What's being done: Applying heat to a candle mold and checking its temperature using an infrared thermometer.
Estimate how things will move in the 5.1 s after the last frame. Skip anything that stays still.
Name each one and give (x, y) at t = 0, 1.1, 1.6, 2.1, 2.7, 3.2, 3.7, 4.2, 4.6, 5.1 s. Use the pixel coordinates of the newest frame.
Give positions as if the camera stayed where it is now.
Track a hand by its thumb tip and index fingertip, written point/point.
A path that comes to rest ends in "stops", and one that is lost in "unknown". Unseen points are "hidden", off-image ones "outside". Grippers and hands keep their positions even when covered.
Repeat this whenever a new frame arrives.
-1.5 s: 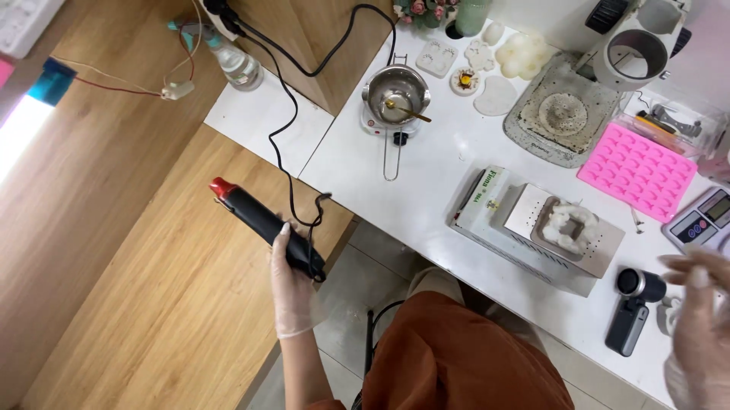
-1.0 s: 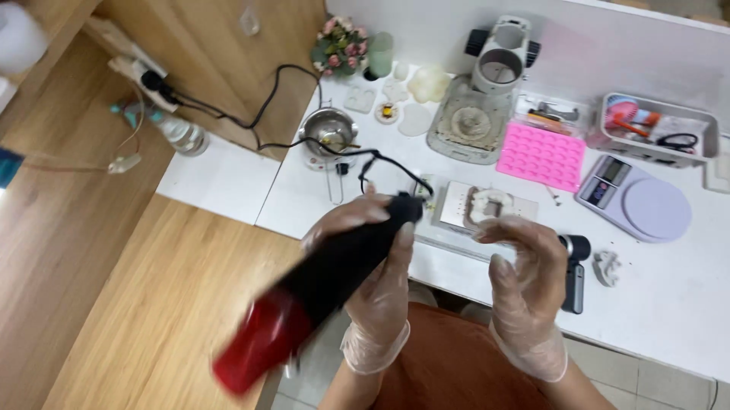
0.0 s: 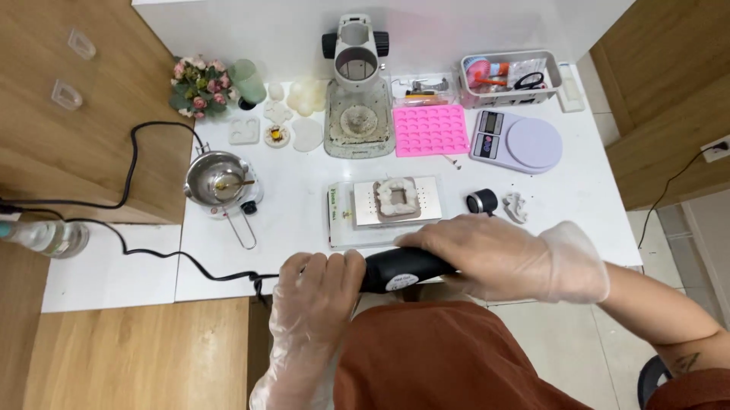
black heat gun with red nozzle: (411, 266) (414, 270) (446, 267) (411, 266) (529, 243) (550, 228) (585, 203) (639, 200) (575, 184) (562, 163)
left hand: (341, 261)/(347, 260) (356, 298)/(348, 253) (310, 295)/(274, 264) (172, 275)/(212, 252) (128, 261)/(134, 261) (152, 240)/(156, 238) (318, 273)/(382, 238) (491, 303)/(436, 210) (604, 320)/(523, 178) (606, 232)/(551, 133)
right hand: (436, 290)/(399, 240) (382, 300)/(368, 256) (423, 295)/(419, 250) (392, 286)/(390, 250) (510, 267)/(498, 233) unknown

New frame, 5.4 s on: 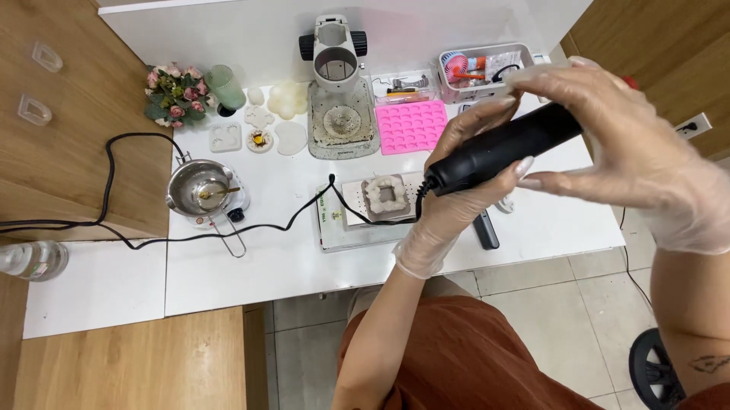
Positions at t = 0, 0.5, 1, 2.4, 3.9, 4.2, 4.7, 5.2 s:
black heat gun with red nozzle: (525, 137) (563, 150) (551, 138) (549, 130) (544, 216) (526, 206) (561, 232) (540, 223)
left hand: (525, 168)/(501, 114) (573, 186)/(541, 122) (520, 157)/(499, 123) (534, 151)/(520, 119) (488, 190)/(484, 134) (514, 205)/(497, 185) (501, 214)/(509, 159) (507, 207)/(501, 178)
right hand: (527, 183)/(523, 83) (580, 191)/(552, 153) (561, 158)/(571, 106) (538, 147)/(559, 124) (552, 202)/(524, 218) (538, 231)/(522, 206) (552, 181)/(515, 243) (530, 185)/(511, 235)

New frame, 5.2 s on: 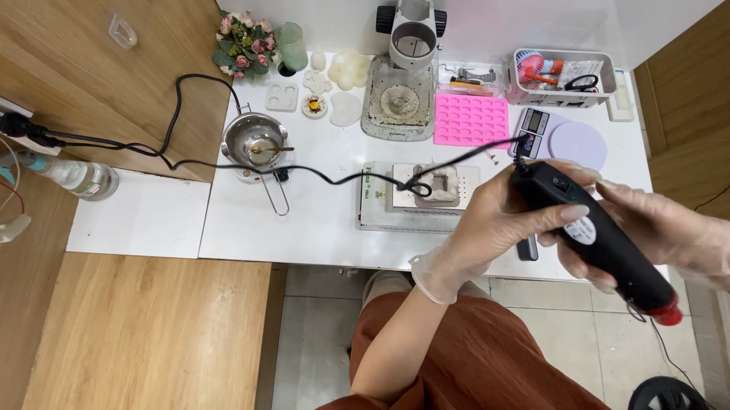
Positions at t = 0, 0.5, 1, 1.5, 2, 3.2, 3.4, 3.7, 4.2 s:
black heat gun with red nozzle: (595, 237) (569, 217) (563, 239) (595, 229) (542, 185) (570, 235) (568, 270) (581, 251) (563, 215)
left hand: (572, 214)/(564, 184) (572, 211)/(557, 178) (542, 200)/(557, 151) (589, 251)/(578, 221) (529, 174)/(505, 144) (552, 258)/(554, 240) (541, 286)/(589, 258) (562, 264)/(563, 178) (571, 220)/(555, 206)
right hand: (588, 197)/(553, 245) (540, 240)/(557, 177) (564, 260)/(535, 248) (581, 242)/(575, 183) (557, 212)/(556, 172) (583, 249)/(559, 194) (592, 267)/(551, 223) (581, 277)/(549, 230) (569, 231)/(588, 186)

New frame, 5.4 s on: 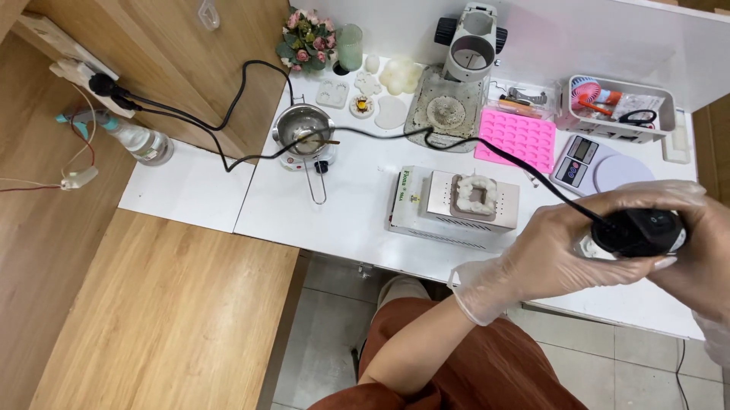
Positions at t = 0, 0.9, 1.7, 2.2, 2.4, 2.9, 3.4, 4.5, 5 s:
black heat gun with red nozzle: (641, 233) (671, 252) (680, 239) (663, 235) (694, 228) (706, 256) (643, 254) (689, 236) (708, 267)
left hand: (652, 267)/(648, 220) (664, 261)/(643, 230) (672, 264)/(648, 228) (665, 287)/(667, 189) (659, 241)/(638, 198) (676, 315)/(705, 298) (572, 296)/(588, 331) (687, 297)/(665, 210) (582, 323)/(564, 219)
right hand: (609, 257)/(622, 205) (671, 237)/(684, 225) (664, 251)/(702, 218) (655, 273)/(655, 223) (688, 209)/(725, 197) (709, 222)/(708, 204) (692, 232)/(715, 246) (667, 271)/(689, 215) (601, 258)/(711, 236)

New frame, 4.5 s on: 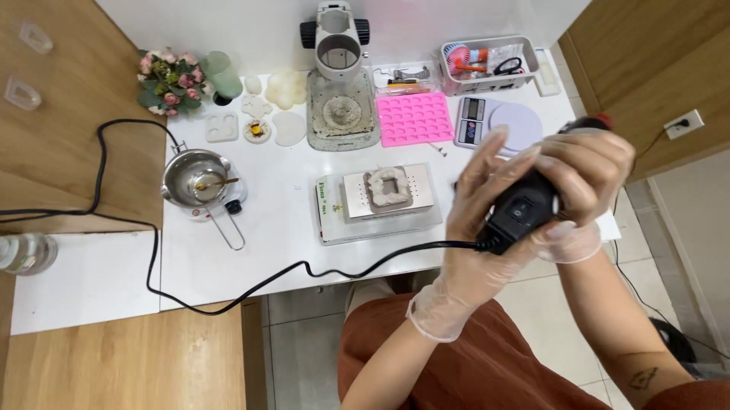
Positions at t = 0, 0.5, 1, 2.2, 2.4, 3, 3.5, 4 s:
black heat gun with red nozzle: (545, 188) (565, 215) (487, 137) (425, 143) (425, 148) (412, 151) (403, 154) (396, 155)
left hand: (561, 242)/(522, 169) (489, 296)/(446, 203) (276, 246)/(266, 195) (268, 214)/(266, 206) (270, 215)/(267, 207) (265, 219)/(261, 212) (260, 222)/(255, 215) (255, 219)/(251, 214)
right hand: (537, 227)/(541, 168) (486, 231)/(559, 186) (456, 132)/(488, 109) (456, 136)/(440, 113) (463, 135)/(432, 129) (449, 129)/(422, 136) (442, 129)/(412, 130) (431, 134)/(405, 132)

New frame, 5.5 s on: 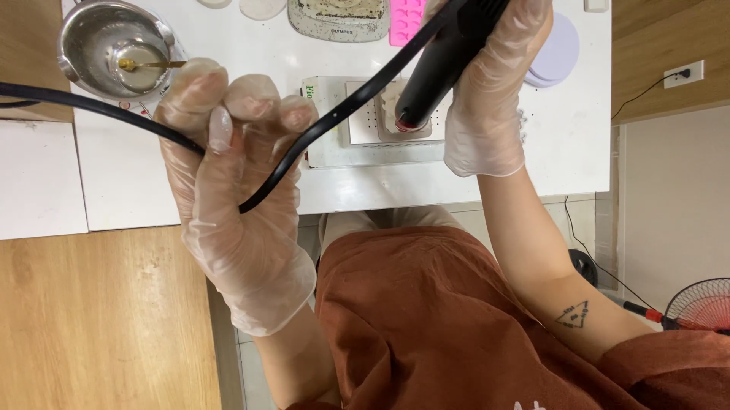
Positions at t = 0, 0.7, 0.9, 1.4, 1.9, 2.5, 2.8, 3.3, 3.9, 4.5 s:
black heat gun with red nozzle: (453, 48) (434, 10) (452, 11) (484, 18) (413, 10) (490, 31) (533, 42) (567, 76) (578, 89) (573, 89)
left hand: (239, 138)/(220, 111) (228, 104)/(197, 46) (246, 110)/(224, 65) (270, 103)/(266, 70) (253, 110)/(242, 79) (307, 92)/(313, 53) (312, 99)/(321, 65) (337, 109)/(345, 76) (440, 66)/(454, 45) (460, 33)/(465, 14)
right hand: (525, 8)/(463, 8) outside outside outside (534, 28)/(498, 6) (532, 104)/(508, 80) (615, 35)/outside (656, 88)/(603, 37) (682, 102)/(632, 64) (674, 99)/(626, 63)

